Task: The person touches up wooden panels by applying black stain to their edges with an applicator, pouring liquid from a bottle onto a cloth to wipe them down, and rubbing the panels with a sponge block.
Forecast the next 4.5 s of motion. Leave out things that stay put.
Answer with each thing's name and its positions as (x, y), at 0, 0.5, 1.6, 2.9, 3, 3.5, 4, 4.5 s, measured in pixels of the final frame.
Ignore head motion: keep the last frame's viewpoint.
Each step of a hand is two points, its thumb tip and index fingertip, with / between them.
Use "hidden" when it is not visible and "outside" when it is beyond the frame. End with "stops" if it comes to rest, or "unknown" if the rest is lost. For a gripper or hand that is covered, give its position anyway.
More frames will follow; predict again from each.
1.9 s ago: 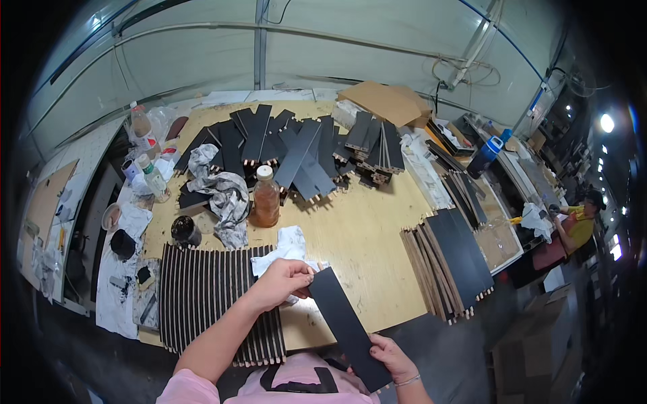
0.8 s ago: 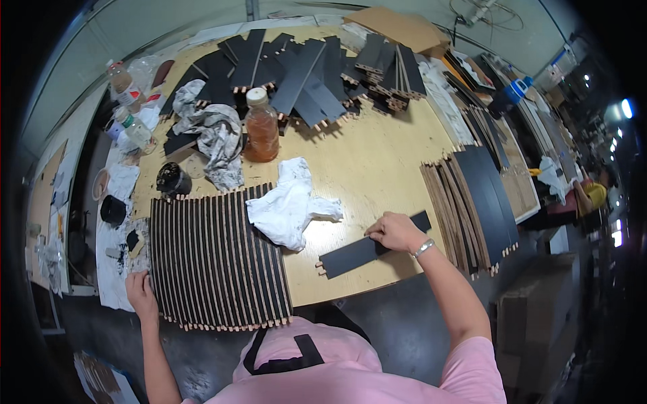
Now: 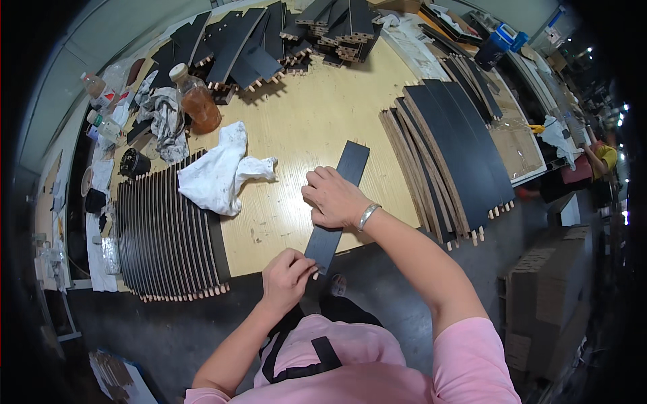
black wooden panel with dowels: (337, 207) (336, 209) (335, 211) (371, 179) (371, 167) (264, 186) (152, 182) (151, 183)
thin metal blade: (314, 270) (319, 275) (316, 287) (299, 296) (292, 304) hidden hidden hidden
left hand: (312, 269)/(311, 264) (312, 270)/(310, 269) (319, 288)/(317, 287) (345, 277)/(324, 259) (348, 287)/(330, 268) (141, 287)/(138, 273) (98, 250)/(94, 243) (116, 177)/(116, 172)
right hand: (315, 211)/(315, 200) (315, 208)/(317, 202) (315, 210)/(317, 203) (342, 250)/(334, 232) (334, 250)/(328, 231) (267, 255)/(263, 245) (155, 227)/(162, 229) (149, 229)/(156, 230)

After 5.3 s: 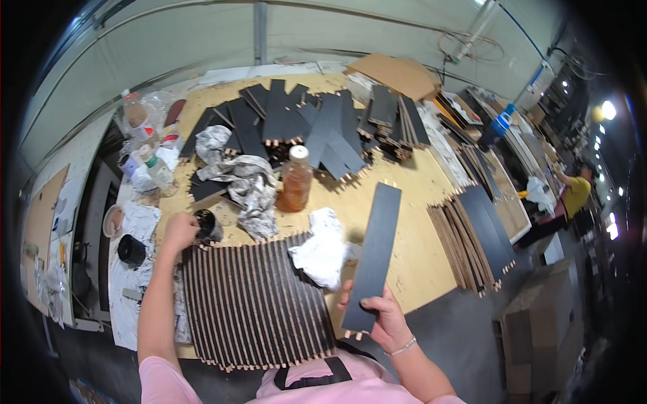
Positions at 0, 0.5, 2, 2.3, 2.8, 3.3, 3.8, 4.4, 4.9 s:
black wooden panel with dowels: (373, 258) (385, 250) (395, 263) (390, 263) (384, 261) (385, 261) (386, 263) (400, 250) (414, 251)
black-stained flat applicator: (199, 222) (193, 224) (208, 223) (203, 223) (199, 221) (195, 228) (204, 229) (315, 299) (366, 333)
left hand: (196, 230)/(195, 228) (178, 235)/(180, 233) (206, 226)/(201, 227) (201, 226)/(199, 229) (192, 220)/(193, 225) (188, 226)/(189, 228) (194, 234)/(196, 236) (296, 305)/(300, 301) (347, 342)/(355, 331)
right hand: (363, 306)/(358, 278) (373, 288)/(365, 276) (383, 302)/(377, 289) (379, 301)/(371, 288) (375, 298)/(368, 285) (378, 292)/(370, 273) (379, 291)/(369, 273) (390, 271)/(375, 271) (404, 270)/(387, 268)

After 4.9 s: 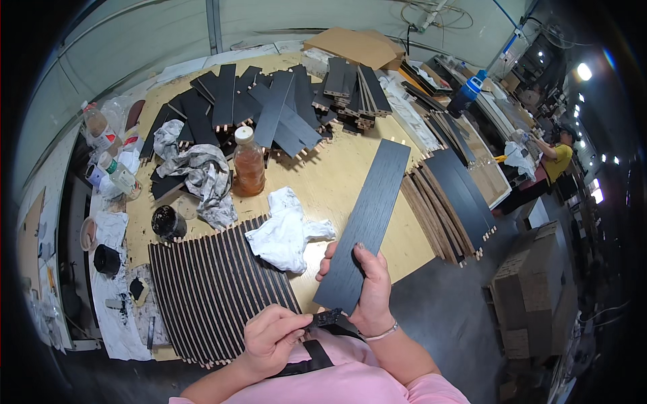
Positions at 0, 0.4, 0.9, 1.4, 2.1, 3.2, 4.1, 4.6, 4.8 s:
black wooden panel with dowels: (366, 224) (366, 223) (369, 222) (372, 222) (372, 226) (383, 234) (388, 240) stops
black-stained flat applicator: (321, 319) (323, 319) (322, 318) (320, 316) (322, 322) (328, 323) (327, 325) (331, 329) (335, 332)
left hand: (303, 331)/(308, 318) (305, 332)/(310, 319) (304, 328)/(309, 316) (304, 328)/(308, 317) (300, 333)/(310, 321) (312, 332)/(319, 323) (309, 337)/(316, 326) (310, 338)/(318, 328) (313, 339)/(320, 329)
right hand: (357, 246)/(338, 246) (354, 245)/(336, 246) (359, 245)/(334, 246) (363, 243)/(336, 244) (363, 248)/(338, 249) (375, 254)/(349, 254) (378, 259)/(358, 257) stops

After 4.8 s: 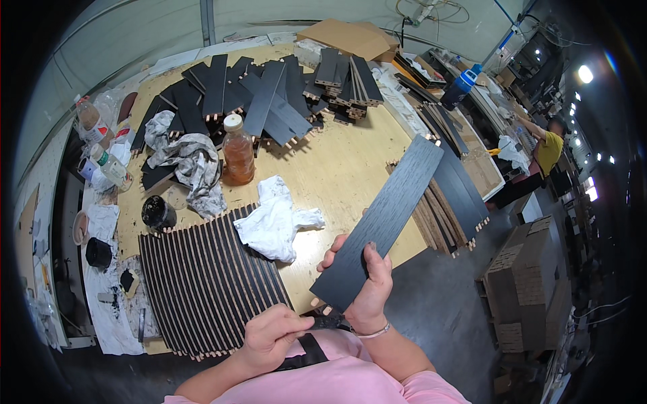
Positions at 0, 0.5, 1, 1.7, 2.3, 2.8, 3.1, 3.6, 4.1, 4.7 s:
black wooden panel with dowels: (379, 221) (378, 218) (380, 217) (374, 214) (341, 222) (333, 232) (356, 220) (367, 209) (352, 228) (333, 204)
black-stained flat applicator: (322, 321) (316, 310) (321, 314) (304, 306) (269, 290) (269, 286) (255, 288) (263, 289) (264, 294) (241, 297)
left hand: (300, 329)/(308, 318) (297, 322)/(305, 311) (295, 321)/(306, 313) (273, 309)/(279, 306) (248, 294)/(255, 292) (251, 293)/(256, 289) (239, 294)/(246, 292) (248, 297)/(252, 293) (247, 300)/(251, 298) (225, 305)/(229, 302)
right hand: (369, 243)/(347, 241) (367, 241)/(346, 238) (370, 240)/(344, 238) (374, 241)/(356, 210) (324, 273)/(314, 260) (329, 266)/(334, 237) (374, 226)/(333, 208) (383, 232)/(344, 208) (377, 254)/(326, 237) (351, 215)/(315, 210)

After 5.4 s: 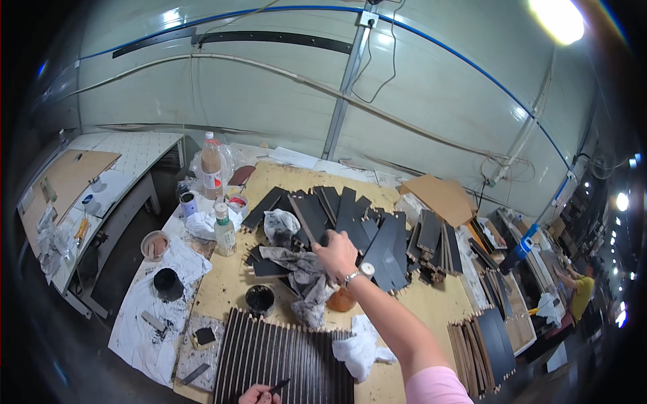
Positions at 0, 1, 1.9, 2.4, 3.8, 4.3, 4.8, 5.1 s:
black wooden panel with dowels: (311, 219) (343, 212) (343, 212) (342, 209) (385, 365) (388, 364) (392, 367) (392, 369)
black-stained flat applicator: (278, 387) (248, 332) (276, 337) (243, 356) (386, 381) stops
left hand: (269, 391)/(272, 386) (242, 346)/(239, 336) (263, 349)/(262, 339) (236, 366)/(233, 355) (359, 396)/(362, 383) stops
right hand: (317, 247)/(328, 237) (359, 250)/(360, 237) (376, 251)/(381, 245) (344, 228)/(357, 220) outside/(418, 383) outside/(421, 387) outside/(426, 388) outside/(427, 391)

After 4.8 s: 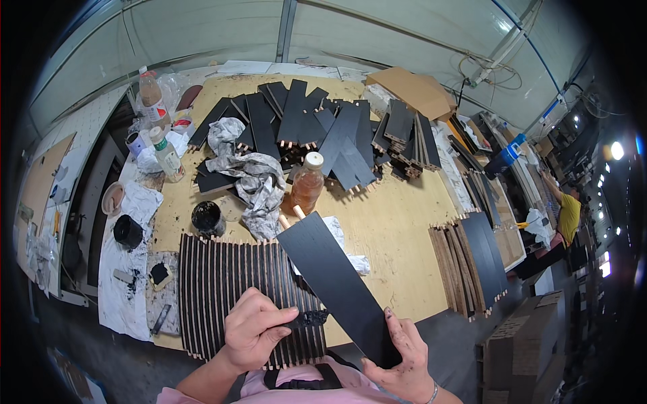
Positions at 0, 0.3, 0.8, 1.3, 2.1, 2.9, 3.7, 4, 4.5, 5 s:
black wooden panel with dowels: (339, 288) (340, 291) (345, 295) (341, 285) (324, 115) (323, 127) stops
black wooden panel with dowels: (319, 303) (319, 303) (319, 303) (319, 303) (319, 303) (319, 303) (327, 314) (358, 305) (415, 308) (422, 335)
white cloth: (340, 247) (340, 247) (340, 247) (340, 247) (340, 247) (340, 247) (340, 252) (342, 318) (416, 351) (420, 289)
black-stained flat applicator: (307, 319) (308, 321) (313, 340) (269, 324) (192, 307) (195, 217) (215, 235) (215, 235) hidden hidden
left hand: (297, 333)/(295, 313) (295, 333)/(295, 316) (299, 348)/(301, 329) (267, 331)/(266, 313) (200, 330)/(202, 316) (202, 227)/(201, 218) (335, 250)/(339, 237) (347, 329)/(352, 306) (407, 368)/(422, 363) (420, 310)/(430, 299)
right hand: (365, 373)/(386, 322) (366, 376)/(388, 326) (369, 379)/(391, 333) (366, 367)/(386, 325) (325, 135)/(340, 123) (369, 270)/(371, 263) (326, 314)/(329, 319) (363, 315)/(352, 313) (424, 314)/(409, 313) (424, 335)/(410, 340)

